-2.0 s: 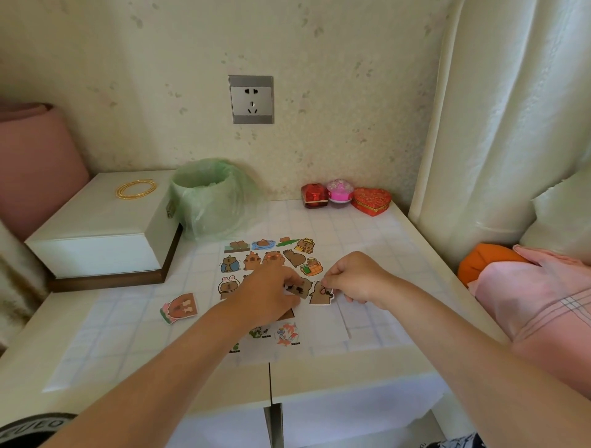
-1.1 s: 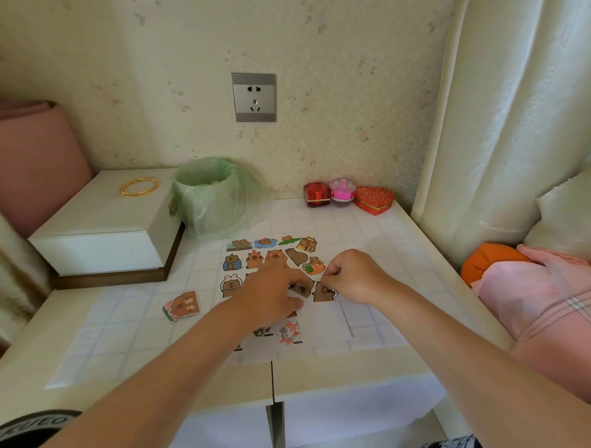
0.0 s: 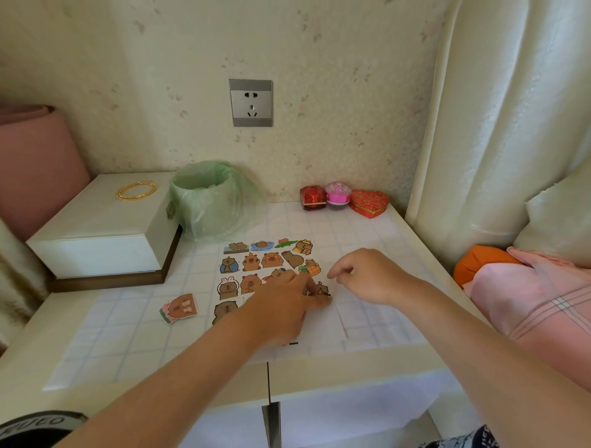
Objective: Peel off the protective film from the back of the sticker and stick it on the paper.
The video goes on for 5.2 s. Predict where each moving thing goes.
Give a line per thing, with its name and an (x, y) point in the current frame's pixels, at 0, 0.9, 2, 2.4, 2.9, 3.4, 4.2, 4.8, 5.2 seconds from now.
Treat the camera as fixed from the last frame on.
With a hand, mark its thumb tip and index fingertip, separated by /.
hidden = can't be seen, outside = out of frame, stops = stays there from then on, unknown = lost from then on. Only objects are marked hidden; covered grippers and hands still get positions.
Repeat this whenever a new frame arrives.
pink dome-shaped capybara sticker: (182, 307) (182, 307) (182, 307) (182, 307) (182, 307) (182, 307) (184, 306) (178, 297) (188, 289)
left hand: (308, 296)/(338, 284) (308, 312)/(333, 289) (309, 315)/(311, 278) (310, 315)/(310, 278) (316, 309)/(330, 298) (310, 314)/(307, 276) (186, 296)/(179, 277) (167, 300)/(165, 297) (165, 300)/(164, 302)
right hand: (340, 272)/(326, 278) (340, 290)/(316, 282) (331, 297)/(317, 286) (339, 304)/(330, 306) (338, 301)/(329, 306) (333, 292)/(324, 288) (200, 298)/(196, 283) (172, 305)/(178, 298) (185, 285)/(183, 287)

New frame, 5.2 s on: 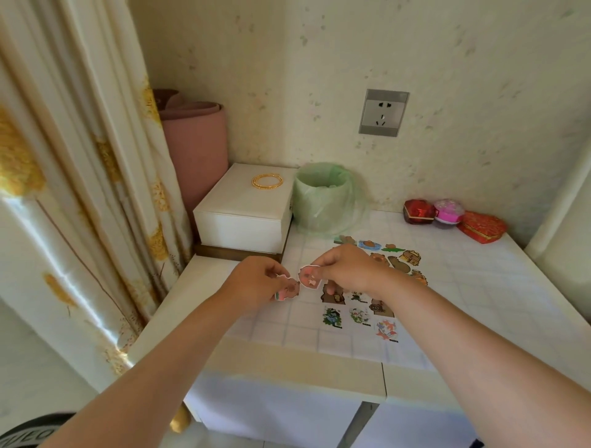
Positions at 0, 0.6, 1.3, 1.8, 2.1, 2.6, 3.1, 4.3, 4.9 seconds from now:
pink dome-shaped capybara sticker: (310, 276) (311, 266) (346, 257) (374, 250) (385, 249) (379, 247) (374, 246) (369, 240) (362, 236)
left hand: (290, 281)/(288, 282) (292, 256)/(305, 258) (355, 248)/(351, 249) (379, 245)/(378, 248) (387, 241)/(389, 244) (383, 237)/(381, 242) (379, 236)/(381, 243) (374, 234)/(377, 234) (367, 230)/(371, 230)
right hand: (308, 272)/(306, 273) (315, 270)/(315, 264) (356, 250)/(358, 252) (388, 241)/(386, 248) (396, 239)/(390, 246) (393, 235)/(387, 242) (387, 237)/(381, 248) (387, 231)/(380, 240) (381, 228)/(373, 238)

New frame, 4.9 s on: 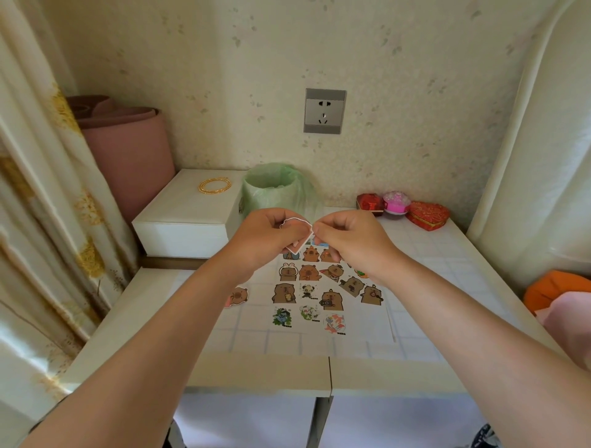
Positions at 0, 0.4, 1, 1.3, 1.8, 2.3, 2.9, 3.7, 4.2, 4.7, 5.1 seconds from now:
pink dome-shaped capybara sticker: (297, 235) (299, 235) (303, 235) (305, 237) (303, 237) (268, 219) (237, 209) (301, 227) (340, 250) (353, 270) (359, 288)
white sticker backing film: hidden hidden hidden hidden (311, 232) (290, 215) (269, 183) hidden hidden hidden hidden
left hand: (304, 229)/(309, 228) (305, 228)/(309, 226) (311, 226)/(313, 230) (307, 228)/(311, 234) (299, 232)/(305, 238) (250, 222)/(253, 232) (217, 214)/(223, 213) (293, 247)/(299, 253) (329, 246)/(330, 252) (346, 262)/(344, 267) (351, 279)/(349, 286)
right hand: (318, 225)/(312, 235) (319, 225)/(310, 236) (317, 221)/(309, 230) (315, 223)/(306, 233) (312, 224)/(309, 232) (302, 209)/(297, 209) (275, 176)/(269, 169) (305, 226)/(301, 229) (355, 252)/(353, 252) (372, 262)/(373, 244) (367, 278)/(366, 279)

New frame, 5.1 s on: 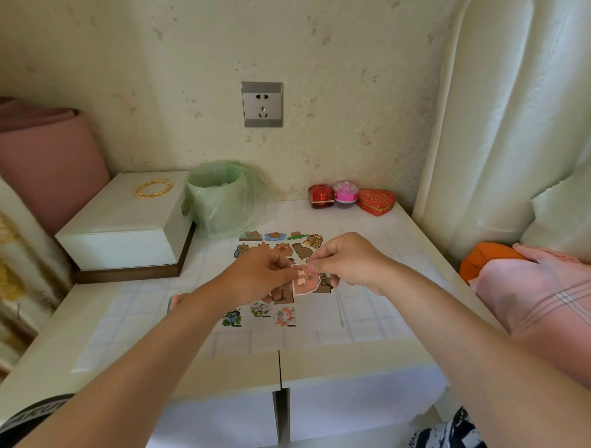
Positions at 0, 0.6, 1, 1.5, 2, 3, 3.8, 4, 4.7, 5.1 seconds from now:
pink dome-shaped capybara sticker: (305, 279) (315, 301) (306, 294) (303, 271) (314, 303) (301, 277) (313, 303) (316, 309) stops
left hand: (296, 271)/(295, 278) (282, 284)/(286, 274) (299, 279)/(300, 281) (291, 265)/(291, 263) (283, 288)/(284, 287) (288, 278)/(288, 274) (286, 290)/(284, 290) (289, 311)/(299, 292) (289, 321)/(293, 285) (290, 321)/(294, 285)
right hand: (312, 269)/(311, 270) (318, 293)/(322, 294) (307, 280)/(307, 284) (310, 267)/(310, 269) (315, 291)/(314, 298) (307, 275)/(312, 279) (319, 300)/(323, 301) (320, 306)/(324, 307) (310, 306)/(317, 308) (314, 306)/(325, 313)

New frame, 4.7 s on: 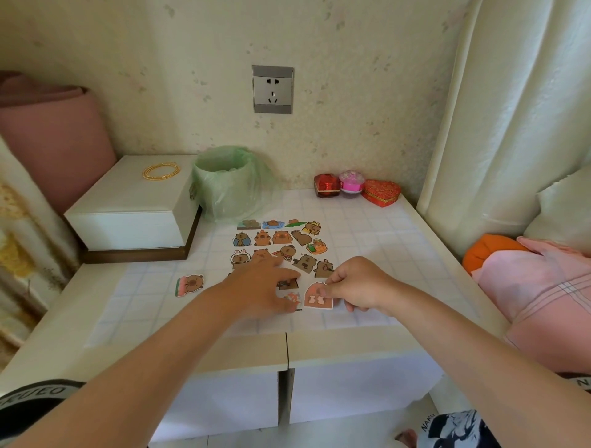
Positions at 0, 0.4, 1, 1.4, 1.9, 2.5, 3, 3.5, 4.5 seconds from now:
left hand: (296, 305)/(300, 270) (298, 305)/(301, 271) (297, 305)/(302, 269) (296, 306)/(301, 270) (302, 303)/(301, 274) (313, 297)/(305, 273) (314, 313)/(321, 305) (303, 323)/(313, 310) (296, 294)/(300, 300)
right hand: (317, 291)/(323, 293) (320, 291)/(331, 299) (316, 293)/(319, 295) (317, 295)/(320, 296) (317, 295)/(320, 295) (312, 295)/(346, 288) (332, 312)/(328, 316) (338, 317)/(327, 317) (319, 288)/(320, 291)

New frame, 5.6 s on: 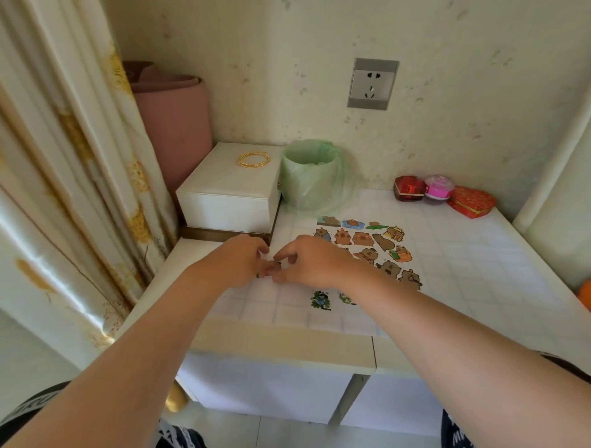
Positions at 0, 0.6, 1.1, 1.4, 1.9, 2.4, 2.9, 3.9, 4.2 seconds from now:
watermelon capybara sticker: (269, 268) (280, 252) (357, 220) (382, 230) (383, 229) (379, 223) (376, 222) (377, 222) (381, 224)
left hand: (272, 265)/(267, 253) (287, 260)/(276, 252) (354, 208)/(342, 223) (378, 217)/(366, 229) (376, 218)/(379, 219) stops
right hand: (272, 275)/(273, 258) (280, 246)/(282, 247) (359, 213)/(356, 212) (381, 220)/(383, 222) (385, 218)/(381, 222) (384, 215)/(379, 221) (383, 212)/(378, 221) (387, 209)/(382, 221) (385, 213)/(381, 225)

